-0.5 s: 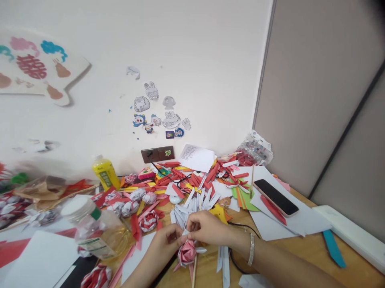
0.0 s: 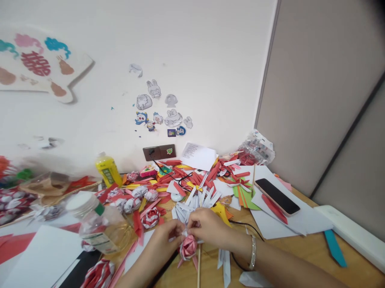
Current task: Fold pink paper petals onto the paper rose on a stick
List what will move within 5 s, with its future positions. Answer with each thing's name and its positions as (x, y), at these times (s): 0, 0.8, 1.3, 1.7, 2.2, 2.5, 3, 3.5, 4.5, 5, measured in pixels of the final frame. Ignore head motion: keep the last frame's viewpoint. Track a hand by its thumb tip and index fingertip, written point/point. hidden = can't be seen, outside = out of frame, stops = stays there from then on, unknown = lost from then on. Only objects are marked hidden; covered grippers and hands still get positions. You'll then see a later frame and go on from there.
pink and white paper rose: (188, 246) (187, 249) (180, 242) (185, 226) (190, 231) (192, 233) (192, 245) (196, 242) (196, 239) (192, 244)
left hand: (186, 237)/(187, 237) (188, 230)/(183, 232) (184, 220)/(180, 225) (179, 215)/(175, 220) (187, 223)/(186, 222) (187, 225)/(187, 221) (192, 230)/(186, 238) (191, 229)/(188, 242) (188, 227)/(188, 225) (189, 221)/(189, 227)
right hand: (189, 231)/(188, 234) (185, 235)/(184, 241) (182, 233)/(185, 242) (189, 213)/(188, 204) (190, 220)/(189, 217) (191, 223)/(189, 219) (187, 232)/(187, 228) (191, 232)/(193, 229) (193, 226)/(188, 226) (189, 232)/(187, 234)

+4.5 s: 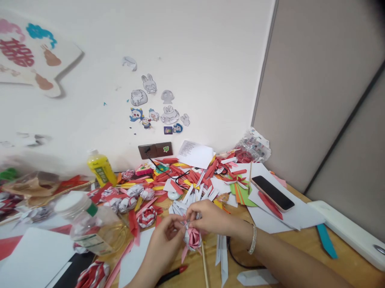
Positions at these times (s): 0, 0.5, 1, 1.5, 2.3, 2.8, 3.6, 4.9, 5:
pink and white paper rose: (193, 238) (189, 243) (188, 245) (183, 242) (187, 231) (188, 229) (187, 237) stops
left hand: (185, 226)/(185, 223) (186, 219)/(186, 225) (185, 219)/(178, 230) (180, 216)/(174, 227) (183, 219)/(180, 219) (181, 223)/(184, 217) (173, 213)/(185, 215) (182, 222)/(181, 223) (182, 223)/(180, 224)
right hand: (190, 225)/(185, 225) (186, 231)/(184, 233) (181, 233)/(183, 239) (180, 237)/(178, 242) (185, 220)/(184, 215) (186, 220)/(185, 216) (185, 221)/(188, 221) stops

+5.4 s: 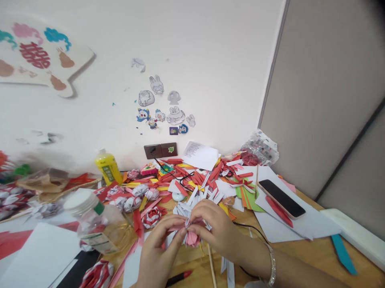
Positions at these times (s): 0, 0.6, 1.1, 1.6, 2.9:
pink and white paper rose: (192, 236) (192, 247) (192, 249) (193, 251) (184, 250)
left hand: (185, 229)/(185, 227) (194, 227)/(187, 237) (194, 233)/(190, 241) (190, 231)/(188, 239) (186, 232)/(184, 235)
right hand: (189, 227)/(190, 227) (189, 231)/(194, 230) (192, 239)/(191, 233) (192, 236)/(189, 238) (175, 272)/(179, 238)

